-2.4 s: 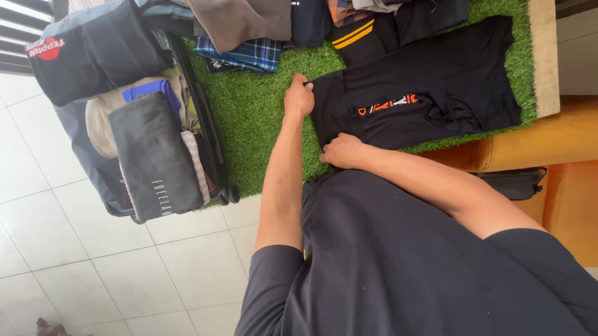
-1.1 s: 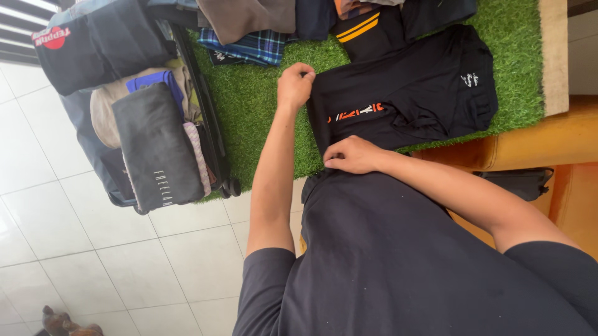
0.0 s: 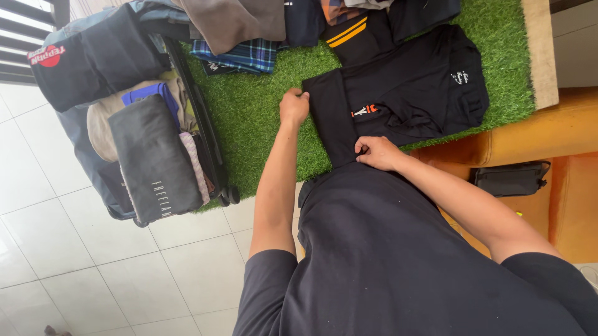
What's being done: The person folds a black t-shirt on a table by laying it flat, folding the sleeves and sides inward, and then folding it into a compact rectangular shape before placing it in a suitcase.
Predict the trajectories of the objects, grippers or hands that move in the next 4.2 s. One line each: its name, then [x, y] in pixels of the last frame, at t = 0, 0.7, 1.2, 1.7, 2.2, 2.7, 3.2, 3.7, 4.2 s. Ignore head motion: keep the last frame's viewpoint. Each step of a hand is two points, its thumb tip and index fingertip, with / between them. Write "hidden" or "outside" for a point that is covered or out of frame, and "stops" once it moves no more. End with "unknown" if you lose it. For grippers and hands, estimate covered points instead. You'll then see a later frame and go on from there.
black Harley-Davidson t-shirt: [396, 93] [399, 94] [395, 99] [394, 99] [394, 98] [387, 100] [351, 114] stops
left hand: [307, 93]/[299, 90] [331, 114]/[323, 109] [323, 129]/[308, 115] [333, 154]/[322, 145] [326, 131]/[317, 126] [317, 131]/[310, 122] [281, 146]/[273, 141] [295, 169]/[277, 148] [299, 157]/[282, 137]
right hand: [359, 160]/[360, 152] [361, 161]/[361, 151] [355, 164]/[350, 154] [359, 163]/[359, 157] [356, 150]/[356, 142] [343, 152]/[335, 114] [339, 160]/[324, 126] [361, 169]/[348, 135] [338, 157]/[331, 132]

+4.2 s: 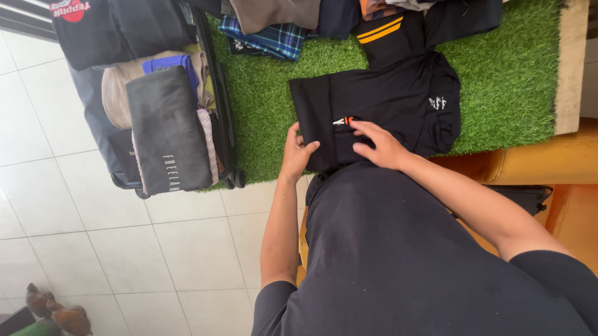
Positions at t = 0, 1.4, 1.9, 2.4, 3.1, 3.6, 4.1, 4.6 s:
black Harley-Davidson t-shirt: [376, 112] [397, 110] [391, 110] [366, 116] [370, 115] [368, 114] [368, 113] [365, 108]
left hand: [317, 144]/[302, 122] [341, 126]/[332, 113] [338, 137]/[326, 114] [314, 149]/[305, 125] [334, 169]/[325, 142] [333, 165]/[319, 145] [309, 92]/[308, 93] [298, 68]/[297, 70]
right hand: [357, 149]/[352, 124] [362, 114]/[356, 110] [350, 109]/[342, 109] [331, 121]/[323, 116] [336, 125]/[334, 112] [341, 116]/[342, 91] [349, 157]/[331, 138] [348, 164]/[334, 147]

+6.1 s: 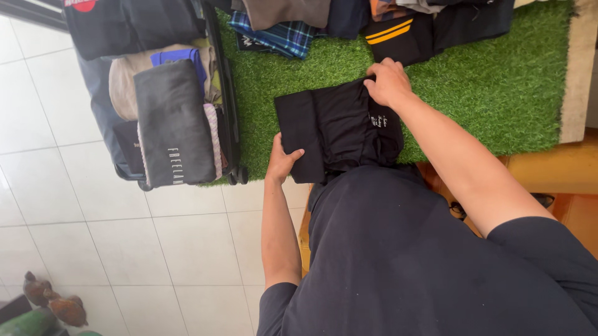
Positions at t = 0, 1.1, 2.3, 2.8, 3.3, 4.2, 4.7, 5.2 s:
black Harley-Davidson t-shirt: [340, 129] [360, 122] [360, 119] [359, 121] [338, 124] [361, 122] [359, 120] [344, 122]
left hand: [302, 151]/[286, 131] [334, 155]/[325, 119] [377, 175]/[379, 167] [331, 134]/[318, 124] [326, 139]/[310, 119] [357, 157]/[338, 130] [341, 161]/[332, 146] [307, 136]/[303, 130]
right hand: [368, 83]/[370, 75] [347, 129]/[337, 127] [350, 127]/[344, 125] [355, 152]/[368, 110] [341, 154]/[347, 116] [371, 120]/[363, 115] [375, 117]/[379, 112] [365, 91]/[369, 72]

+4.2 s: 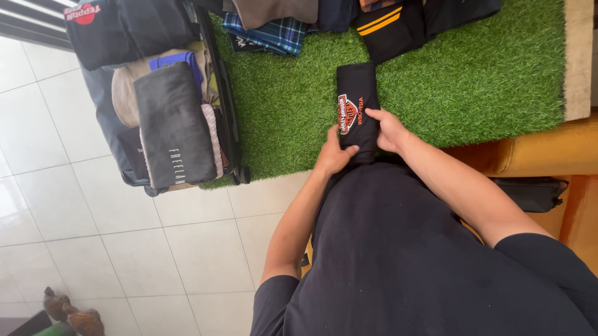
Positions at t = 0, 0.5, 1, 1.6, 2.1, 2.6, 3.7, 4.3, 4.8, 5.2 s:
black Harley-Davidson t-shirt: [357, 112] [355, 109] [340, 113] [359, 111] [362, 110] [362, 111] [360, 104] [362, 104] [362, 113] [362, 106]
left hand: [355, 147]/[335, 121] [339, 152]/[330, 137] [304, 128]/[300, 124] [301, 106]/[304, 113] [323, 133]/[318, 139] [321, 141]/[319, 143] [302, 103]/[302, 106] [352, 105]/[357, 89] [365, 134]/[359, 105] [362, 112]/[359, 90]
right hand: [367, 109]/[359, 105] [371, 105]/[375, 101] [359, 79]/[363, 61] [406, 80]/[409, 77] [404, 109]/[408, 106] [412, 114]/[417, 111] [409, 83]/[410, 85] [375, 98]/[375, 79] [368, 141]/[370, 105] [365, 113]/[365, 91]

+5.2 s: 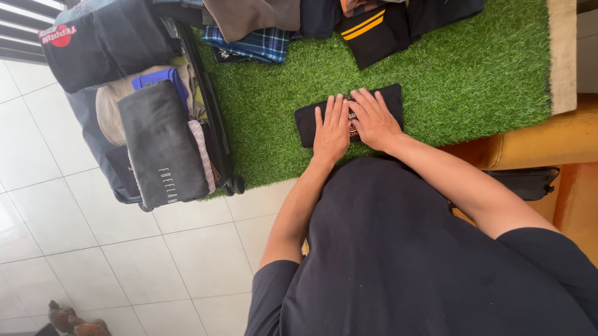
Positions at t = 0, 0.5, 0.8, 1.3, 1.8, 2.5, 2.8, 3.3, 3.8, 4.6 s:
left hand: [350, 121]/[345, 99] [354, 130]/[351, 102] [302, 112]/[286, 104] [299, 107]/[297, 111] [350, 121]/[349, 102] [324, 104]/[320, 102] [320, 99]/[316, 101] [354, 120]/[349, 101] [304, 121]/[288, 111] [319, 118]/[308, 108]
right hand: [353, 122]/[350, 100] [359, 134]/[361, 102] [405, 86]/[410, 81] [403, 82]/[402, 91] [361, 117]/[364, 93] [381, 95]/[386, 94] [386, 87]/[390, 88] [362, 120]/[367, 94] [378, 118]/[401, 90] [383, 118]/[381, 107]

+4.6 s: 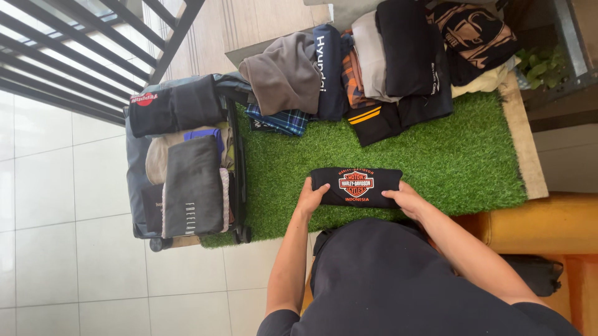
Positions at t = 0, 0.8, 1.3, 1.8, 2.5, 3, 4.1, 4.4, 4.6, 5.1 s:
black Harley-Davidson t-shirt: [356, 187] [355, 191] [326, 183] [254, 178] [179, 178] [170, 179] [175, 177] stops
left hand: [327, 185]/[319, 177] [323, 203]/[316, 195] [288, 217]/[283, 198] [207, 230]/[198, 209] [142, 242]/[123, 229] [140, 237]/[126, 227] [180, 226]/[161, 197] [171, 207]/[152, 186] [184, 200]/[172, 182] [260, 189]/[256, 172]
right hand: [383, 193]/[382, 184] [390, 193]/[384, 175] [359, 182]/[344, 161] [275, 182]/[256, 159] [154, 154]/[145, 146] [142, 160]/[141, 126] [165, 147]/[169, 127] [222, 157]/[223, 142] [263, 173]/[265, 159] [341, 163]/[345, 152]

